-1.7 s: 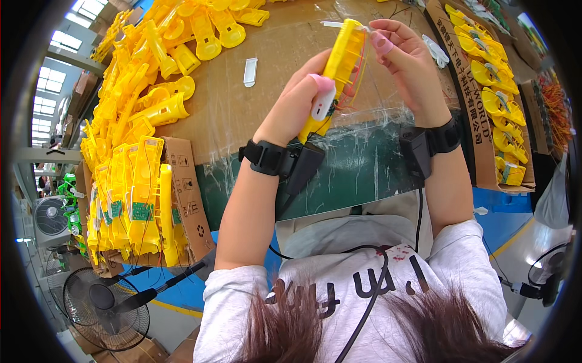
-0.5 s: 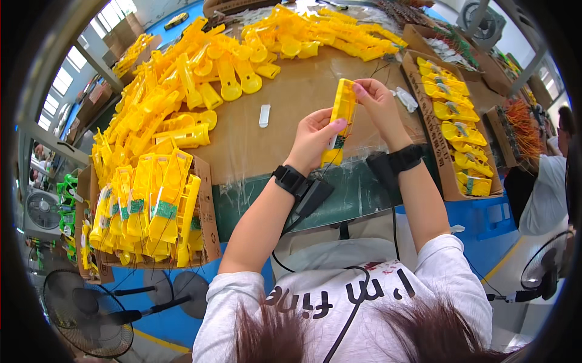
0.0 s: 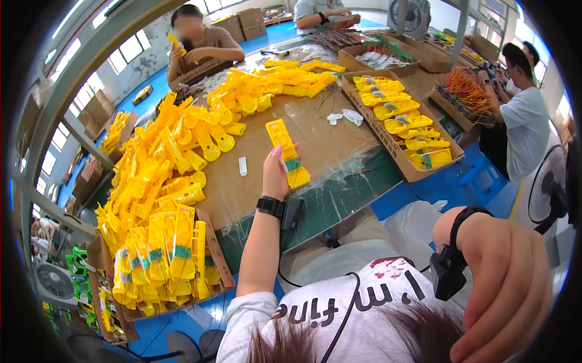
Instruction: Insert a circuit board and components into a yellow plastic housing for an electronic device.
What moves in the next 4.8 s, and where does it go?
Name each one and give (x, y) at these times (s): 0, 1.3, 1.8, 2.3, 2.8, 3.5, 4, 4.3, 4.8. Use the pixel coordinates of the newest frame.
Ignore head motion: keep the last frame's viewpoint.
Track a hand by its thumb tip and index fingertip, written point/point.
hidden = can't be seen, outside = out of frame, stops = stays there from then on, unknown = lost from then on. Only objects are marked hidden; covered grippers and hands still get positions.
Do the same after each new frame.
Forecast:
yellow plastic housing with circuit board: (287, 154) (334, 144) (380, 76) (369, 79) stops
bunch of green circuit boards with wired white parts: (387, 53) (387, 53) (387, 53) (387, 53) (387, 53) (387, 51) (385, 51) (383, 44) (375, 20)
left hand: (280, 148)/(289, 143) (328, 153)/(326, 133) (270, 163)/(280, 172) (304, 199)/(306, 206) (313, 205)/(311, 209) (312, 213)/(312, 218) (309, 202)/(311, 217) (313, 207)/(312, 212) (311, 200)/(310, 206)
right hand: (492, 343)/(492, 343) (339, 131)/(332, 137) (391, 66)/(387, 72) (405, 55)/(412, 49) (393, 57)/(400, 44) (395, 62)/(401, 56) (397, 59)/(401, 52) (394, 49)/(400, 42) (386, 20)/(395, 15)

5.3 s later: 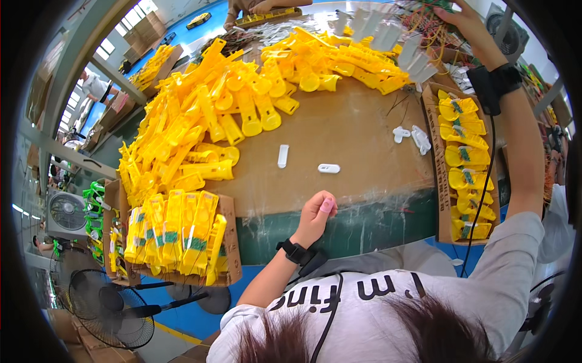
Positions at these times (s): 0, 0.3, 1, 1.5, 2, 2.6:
bunch of green circuit boards with wired white parts: (418, 23) (327, 56) (428, 76) (443, 77) (301, 113) (283, 143)
long white plastic cover: (283, 156) (283, 156) (326, 168) (386, 170) (386, 170) hidden
left hand: (331, 201)/(335, 210) (282, 197)/(287, 201) (332, 177)/(329, 160) (361, 154)/(353, 143) (301, 343)/(342, 335) outside
right hand: (438, 8)/outside (369, 63)/(369, 43) (461, 105)/(468, 87) (475, 115)/(484, 97) (345, 132)/(343, 108) (314, 139)/(317, 121)

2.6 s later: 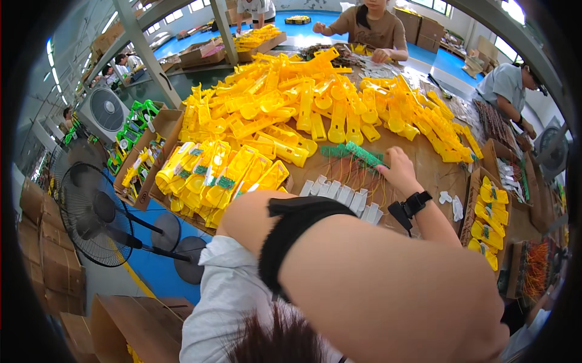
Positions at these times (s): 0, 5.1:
left hand: (432, 324)/(456, 309) (151, 360)/(159, 352)
right hand: (380, 170)/(387, 157) outside/(488, 340)

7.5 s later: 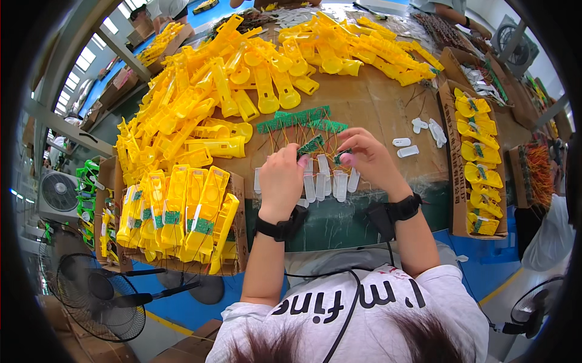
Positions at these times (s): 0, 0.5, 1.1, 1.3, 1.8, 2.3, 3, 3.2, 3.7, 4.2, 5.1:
bunch of green circuit boards with wired white parts: (309, 138) (313, 138) (310, 134) (310, 136) (307, 134) (311, 138) (308, 136) (304, 138) (300, 139) (298, 138) (323, 131)
left hand: (306, 157)/(298, 152) (314, 162)/(311, 154) (309, 160)/(306, 149) (315, 151)/(310, 139) (311, 158)/(305, 153) (303, 164)/(300, 148) (301, 161)/(303, 149) (300, 160)/(296, 146) (301, 161)/(297, 155) (281, 169)/(277, 161) (313, 121)/(302, 120)
right hand: (345, 151)/(344, 142) (326, 158)/(326, 146) (337, 149)/(339, 125) (326, 160)/(322, 148) (316, 154)/(321, 150) (324, 151)/(324, 140) (319, 161)/(312, 144) (324, 153)/(319, 144) (316, 156)/(317, 149) (320, 133)/(320, 116) (332, 113)/(326, 107)

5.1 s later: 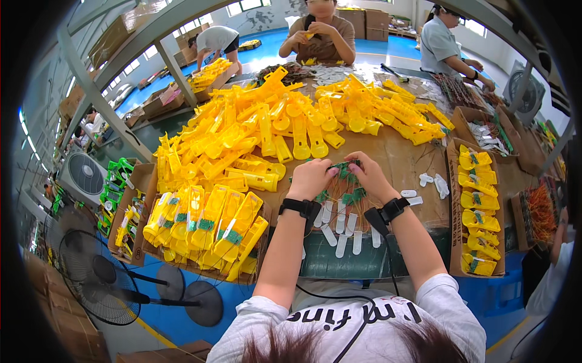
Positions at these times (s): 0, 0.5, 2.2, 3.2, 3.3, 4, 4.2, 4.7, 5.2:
bunch of green circuit boards with wired white parts: (344, 180) (341, 169) (338, 176) (332, 174) (331, 174) (332, 171) stops
left hand: (337, 171)/(328, 169) (334, 162)/(323, 166) (332, 173)/(323, 171) (328, 169)/(326, 165) (328, 169)/(326, 165) (325, 166)/(325, 154) stops
right hand: (353, 166)/(349, 160) (349, 157)/(346, 153) (345, 166)/(349, 169) (339, 165)/(338, 161) (338, 166)/(338, 162) (340, 166)/(336, 157) (343, 163)/(338, 156) (341, 163)/(342, 164) (340, 164)/(338, 160)

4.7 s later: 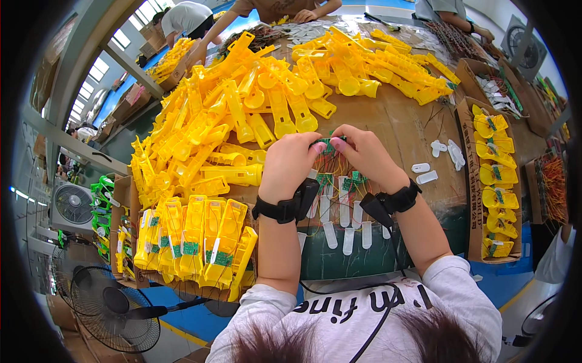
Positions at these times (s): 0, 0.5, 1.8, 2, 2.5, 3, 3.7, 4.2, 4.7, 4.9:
bunch of green circuit boards with wired white parts: (329, 152) (327, 149) (323, 152) (324, 153) (326, 158) (342, 156) (338, 153) stops
left hand: (322, 147)/(316, 138) (316, 147)/(313, 138) (314, 150)/(304, 151) (314, 153)/(303, 155) (300, 158)/(290, 161) (338, 149)/(328, 141) (342, 152)/(322, 149) (336, 152)/(327, 146) (334, 149)/(319, 147) (334, 151)/(315, 152)
right hand: (336, 142)/(337, 141) (335, 144)/(331, 138) (325, 148)/(328, 145) (321, 153)/(326, 149) (357, 138)/(352, 124) (354, 154)/(357, 144) (347, 146)/(351, 148) (343, 144)/(344, 128) (340, 141)/(338, 134) (336, 147)/(337, 142)

